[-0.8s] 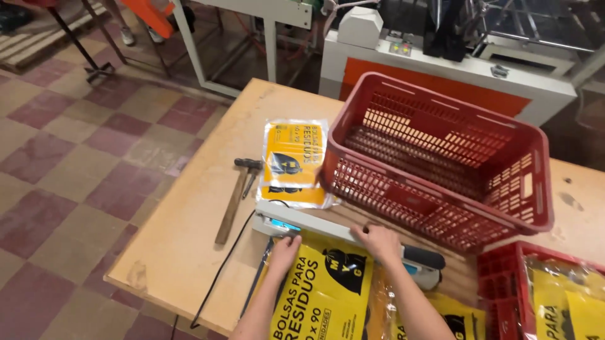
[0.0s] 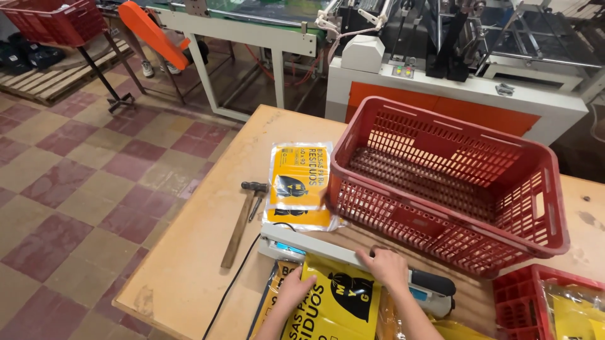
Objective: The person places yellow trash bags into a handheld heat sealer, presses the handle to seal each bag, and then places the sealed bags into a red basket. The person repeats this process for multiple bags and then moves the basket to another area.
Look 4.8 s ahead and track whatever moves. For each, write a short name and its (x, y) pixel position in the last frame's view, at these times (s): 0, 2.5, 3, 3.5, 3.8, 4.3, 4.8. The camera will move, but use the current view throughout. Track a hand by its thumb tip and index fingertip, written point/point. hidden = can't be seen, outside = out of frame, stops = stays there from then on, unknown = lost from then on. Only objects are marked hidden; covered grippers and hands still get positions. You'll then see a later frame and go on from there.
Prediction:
yellow 60x90 trash bag pack: (333, 304) (344, 325) outside outside outside stops
yellow 60x90 trash bag pack: (463, 331) (463, 331) (463, 331) (463, 331) outside outside outside
white heat sealer with lever handle: (354, 265) (343, 260) stops
right hand: (355, 249)/(373, 266) outside/(344, 315) outside outside outside outside outside

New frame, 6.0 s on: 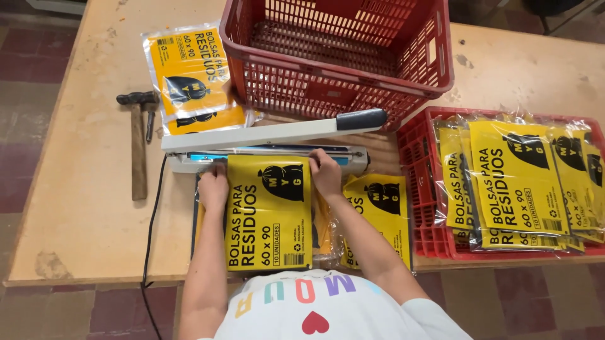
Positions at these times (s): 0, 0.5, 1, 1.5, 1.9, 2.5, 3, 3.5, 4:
yellow 60x90 trash bag pack: (269, 213) (270, 214) (271, 207) (270, 191) (272, 200) (271, 208) (274, 216) (396, 188) (557, 180)
left hand: (221, 165)/(223, 170) (221, 167)/(222, 169) (219, 167)/(223, 182) (240, 175)/(245, 181) (245, 182)/(244, 181) (256, 184)/(233, 182) (248, 200)/(238, 192) (249, 206)/(253, 206) (264, 208)/(267, 212)
right hand: (308, 158)/(309, 156) (267, 122)/(279, 115) (265, 136)/(282, 147) (265, 134)/(286, 147) (267, 134)/(287, 147) (289, 108)/(285, 115) (304, 192)/(316, 181) (429, 200)/(424, 178) (464, 186)/(497, 178)

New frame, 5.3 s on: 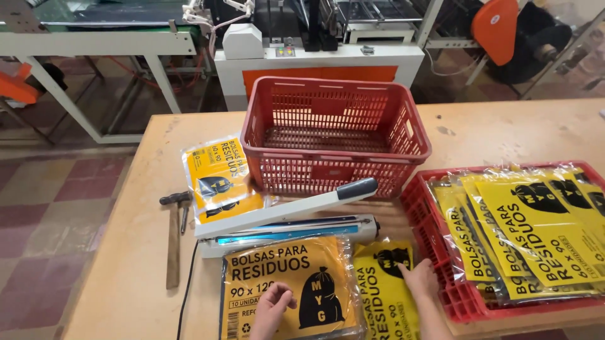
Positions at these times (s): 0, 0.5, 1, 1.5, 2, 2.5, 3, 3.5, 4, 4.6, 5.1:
yellow 60x90 trash bag pack: (388, 291) (358, 260) (293, 299) (294, 295) (291, 290) (291, 284) (291, 289) (288, 283) (288, 278) (288, 283) (289, 285)
white heat sealer with lever handle: (286, 217) (286, 217) (286, 217) (286, 217) (286, 217) (286, 217) (284, 228) (285, 233) (286, 234) (286, 234) (288, 225)
left hand: (289, 293)/(292, 294) (312, 299)/(309, 277) (254, 277)/(256, 282) (252, 254)/(253, 254) (247, 252)/(244, 253) (246, 246)/(247, 248) (245, 246)/(244, 247) (253, 250)/(256, 258) (260, 251)/(258, 255) (268, 270)/(249, 267) (264, 274)/(265, 278)
right hand: (399, 264)/(423, 267) (394, 280)/(403, 280) (328, 262)/(322, 252) (321, 248)/(324, 252) (323, 240)/(328, 240) (322, 235)/(323, 234) (285, 209)/(295, 210) (281, 217)/(300, 223) (282, 218)/(302, 222) (279, 220)/(298, 222) (281, 213)/(289, 210)

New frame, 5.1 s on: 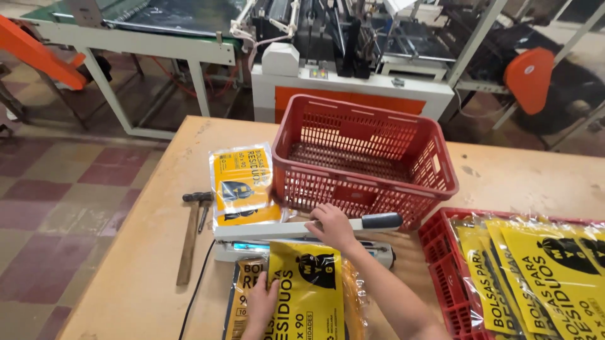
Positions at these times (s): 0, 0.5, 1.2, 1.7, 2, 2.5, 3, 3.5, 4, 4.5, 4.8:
yellow 60x90 trash bag pack: (560, 279) (560, 279) (560, 279) (560, 279) (560, 279) (560, 279) (560, 279) (560, 279) (560, 279) (590, 302) outside
yellow 60x90 trash bag pack: (304, 296) (299, 313) outside outside outside outside outside outside outside outside outside
left hand: (278, 282)/(278, 286) (280, 317)/(281, 302) outside outside outside outside outside (557, 324)/(517, 295) (544, 307)/(501, 285) (577, 323)/(526, 316) (574, 338)/(548, 335)
right hand: (305, 224)/(313, 223) (291, 281)/(302, 289) (265, 333)/(282, 332) (329, 339)/(327, 337) outside outside outside outside outside outside outside

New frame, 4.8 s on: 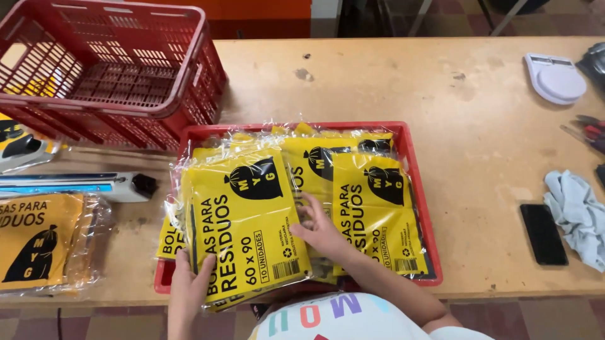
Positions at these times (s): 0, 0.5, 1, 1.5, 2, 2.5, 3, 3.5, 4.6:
yellow 60x90 trash bag pack: (248, 223) (285, 210) (354, 207) (359, 205) (328, 200) stops
yellow 60x90 trash bag pack: hidden (222, 233) (232, 209) (234, 211) (232, 217) (232, 217) (238, 226) (225, 219) (211, 219)
left hand: (214, 256)/(206, 254) (208, 238)/(200, 229) (205, 197)/(181, 186) (215, 200)/(194, 219) (217, 257)/(184, 235) (211, 279)/(187, 245) (216, 271)/(191, 245) (184, 268)/(187, 257) (219, 237)/(205, 209)
right hand: (289, 225)/(302, 192) (326, 220)/(336, 189) (386, 224)/(413, 196) (364, 222)/(383, 193) (363, 222)/(383, 193) (231, 182)/(227, 154) (185, 164)/(189, 167) (188, 144)/(192, 147) (195, 184)/(192, 157)

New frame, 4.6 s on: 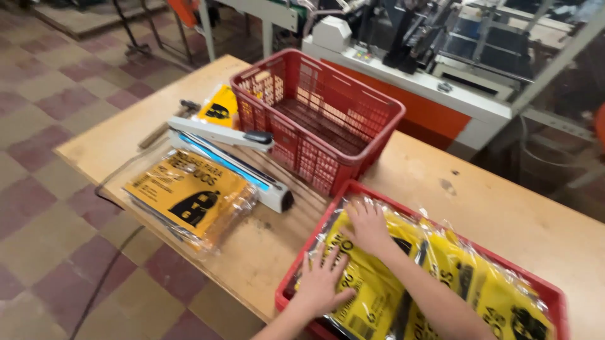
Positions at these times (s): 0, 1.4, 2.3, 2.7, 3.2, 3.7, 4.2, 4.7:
yellow 60x90 trash bag pack: (364, 274) (364, 274) (377, 266) (365, 262) (367, 267) stops
left hand: (360, 290)/(349, 255) (423, 310)/(409, 282) (336, 247)/(333, 236) (381, 279)/(363, 247) outside outside outside (384, 275)/(365, 239)
right hand: (339, 228)/(347, 205) (431, 332)/(460, 309) outside outside/(459, 325) (453, 309)/(472, 280) (422, 246)/(424, 228) (422, 247)/(428, 229) outside/(483, 308)

